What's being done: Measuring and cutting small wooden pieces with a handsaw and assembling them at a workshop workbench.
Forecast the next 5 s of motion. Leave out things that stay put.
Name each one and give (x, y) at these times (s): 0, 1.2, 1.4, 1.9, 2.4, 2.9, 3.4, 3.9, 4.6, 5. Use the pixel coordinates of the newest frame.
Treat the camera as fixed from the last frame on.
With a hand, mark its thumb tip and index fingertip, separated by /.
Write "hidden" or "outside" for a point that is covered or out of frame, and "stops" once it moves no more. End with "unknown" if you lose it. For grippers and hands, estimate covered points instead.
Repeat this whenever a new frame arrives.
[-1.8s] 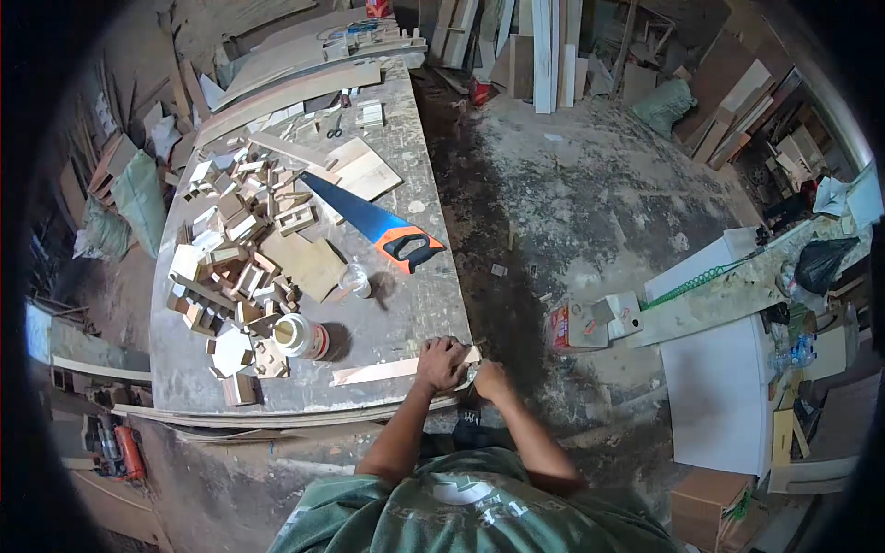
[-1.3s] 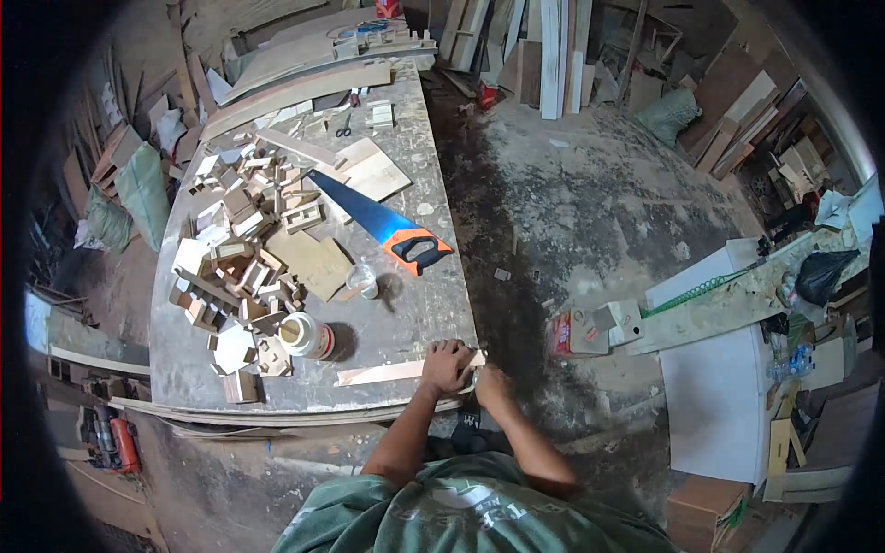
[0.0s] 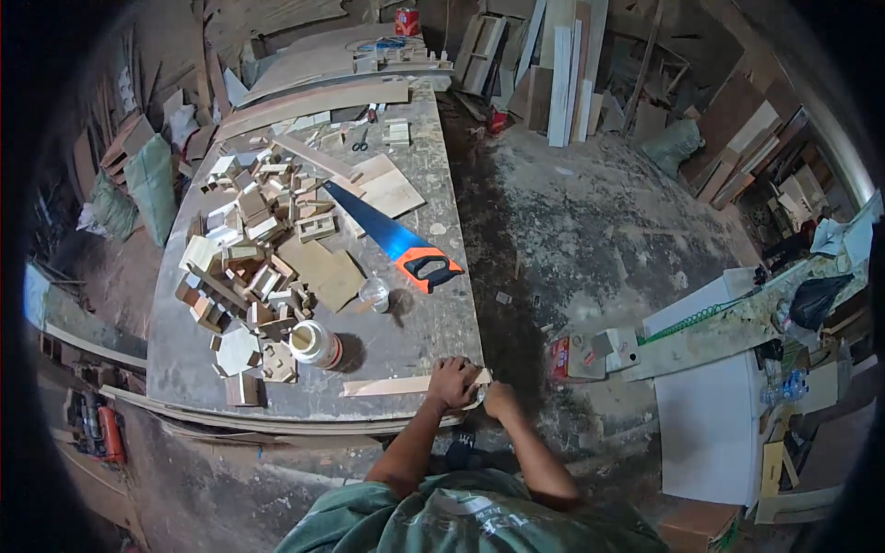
right hand: (489, 400)/(488, 402) (477, 385)/(487, 386) (485, 386)/(491, 389) (489, 390)/(491, 392) (492, 385)/(494, 386) (490, 390)/(496, 393) (490, 393)/(496, 395) (494, 393)/(497, 397) (494, 390)/(495, 392) (498, 400)/(499, 399)

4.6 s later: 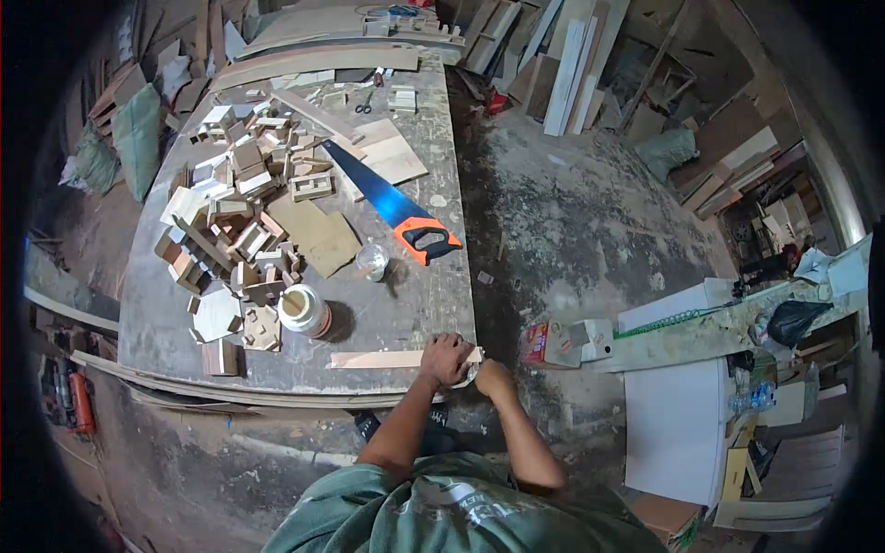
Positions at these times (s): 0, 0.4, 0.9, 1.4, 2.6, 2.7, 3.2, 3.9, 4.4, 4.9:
right hand: (484, 372)/(483, 374) (486, 383)/(486, 382) (487, 383)/(487, 385) (482, 375)/(486, 376) (484, 382)/(485, 384) (481, 380)/(482, 381) (488, 404)/(489, 406) (484, 381)/(488, 393) (483, 382)/(484, 393) (476, 387)/(476, 397)

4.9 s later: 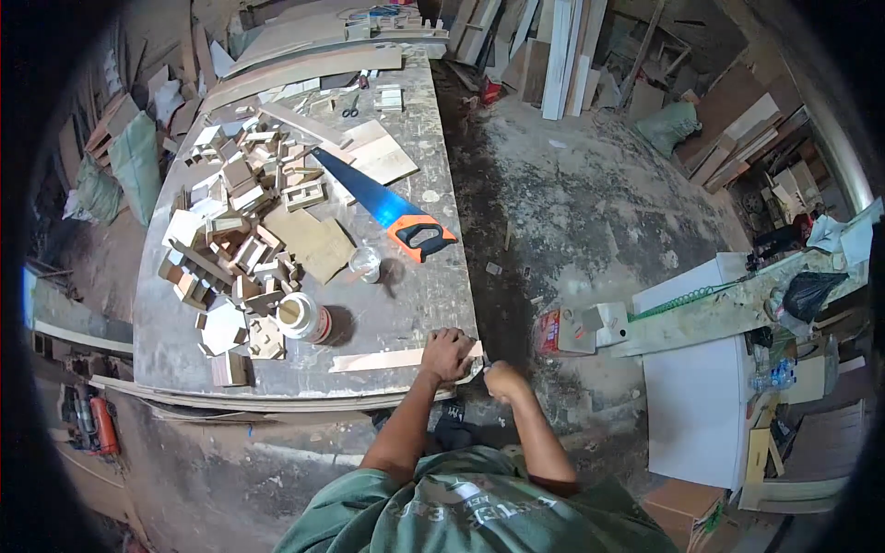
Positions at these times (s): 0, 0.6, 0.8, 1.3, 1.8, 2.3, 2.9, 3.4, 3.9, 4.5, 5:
thin narrow saw with dark handle: (485, 359) hidden hidden hidden hidden hidden hidden hidden (492, 328) (506, 316) (511, 367)
left hand: (471, 358)/(469, 341) (488, 359)/(487, 341) (472, 359)/(470, 340) (477, 357)/(474, 338) (473, 358)/(471, 339) (476, 359)/(475, 338) (473, 355)/(471, 337) (476, 360)/(475, 341) (471, 359)/(467, 337) stops
right hand: (487, 378)/(487, 388) (493, 374)/(493, 381) (482, 372)/(483, 380) (489, 376)/(489, 382) (484, 371)/(487, 384) (484, 364)/(485, 372) (483, 367)/(480, 375) (487, 372)/(487, 382) (502, 368)/(501, 365) (515, 361)/(512, 351) (510, 374)/(515, 351)

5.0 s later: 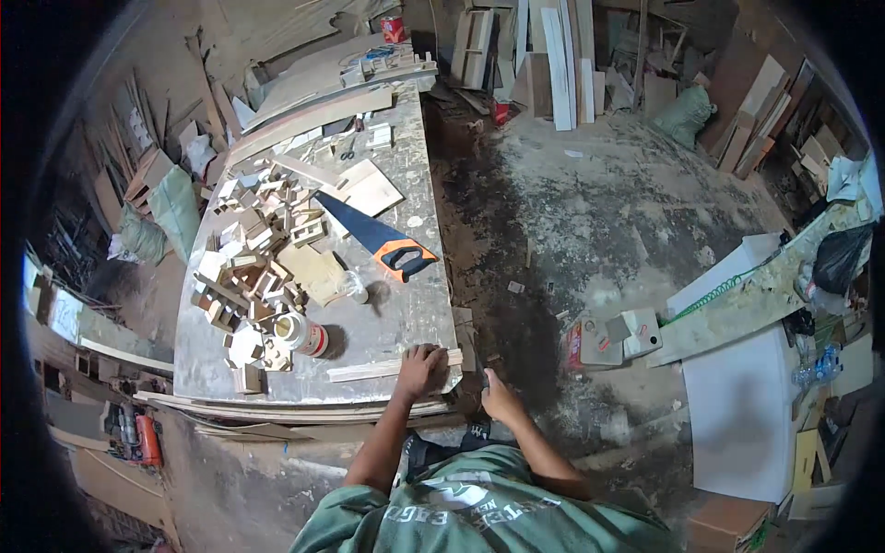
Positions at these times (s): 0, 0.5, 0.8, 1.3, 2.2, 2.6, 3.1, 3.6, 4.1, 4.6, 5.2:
thin narrow saw with dark handle: (485, 379) (464, 379) (454, 384) (450, 384) (459, 384) stops
right hand: (485, 386)/(489, 363) (469, 387)/(471, 368) (462, 388)/(466, 381) (457, 386)/(459, 382) (467, 380)/(466, 378) (468, 378)/(462, 373) (465, 373)/(456, 372) (466, 371)/(460, 375) stops

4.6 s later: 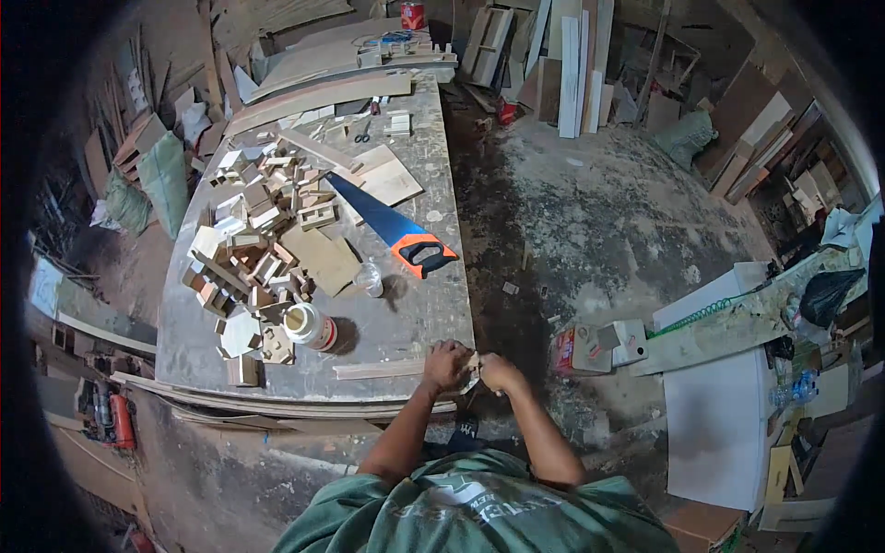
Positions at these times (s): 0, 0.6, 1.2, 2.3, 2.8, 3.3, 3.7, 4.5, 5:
right hand: (485, 376)/(478, 373) (491, 375)/(482, 372) (484, 376)/(475, 373) (484, 380)/(481, 383) (488, 383)/(477, 377) (489, 386)/(480, 380) (490, 380)/(481, 375) (485, 376)/(474, 372) (491, 389)/(490, 388)

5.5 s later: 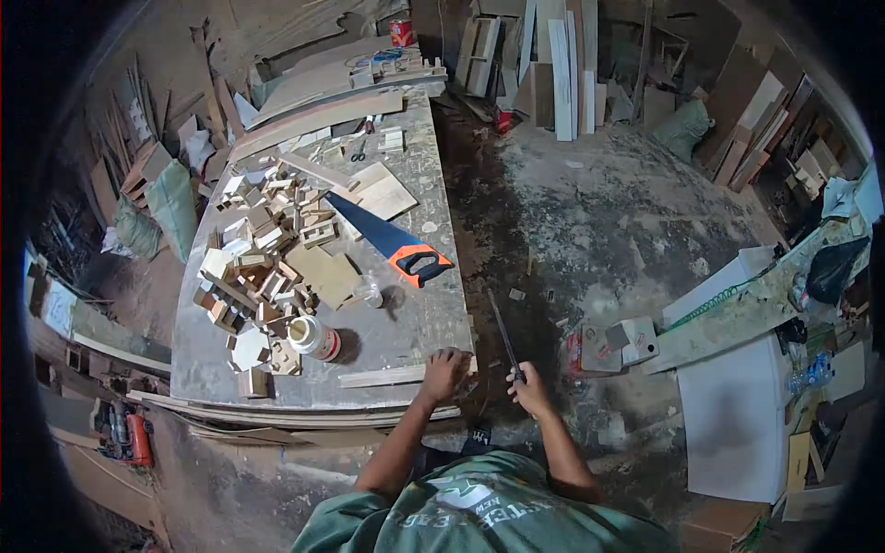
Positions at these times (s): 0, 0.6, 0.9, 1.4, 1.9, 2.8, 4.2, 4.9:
long pale wooden strip: (408, 373) (409, 377) (409, 377) (409, 377) (406, 374) (419, 374) (480, 355) (449, 365)
thin narrow saw with dark handle: (506, 341) (475, 327) (470, 338) (485, 339) (493, 337) (506, 334) (645, 309) (506, 378)
left hand: (468, 377)/(464, 354) (463, 351)/(455, 325) (453, 330)/(452, 305) (447, 352)/(448, 345) (441, 383)/(438, 360) (420, 385)/(416, 368) (460, 371)/(454, 340) (453, 378)/(453, 357)
right hand: (515, 378)/(514, 372) (507, 363)/(510, 357) (504, 365)/(507, 368) (517, 346)/(525, 354) (523, 365)/(528, 363) (505, 371)/(510, 373) (597, 351)/(612, 348) (500, 387)/(506, 379)

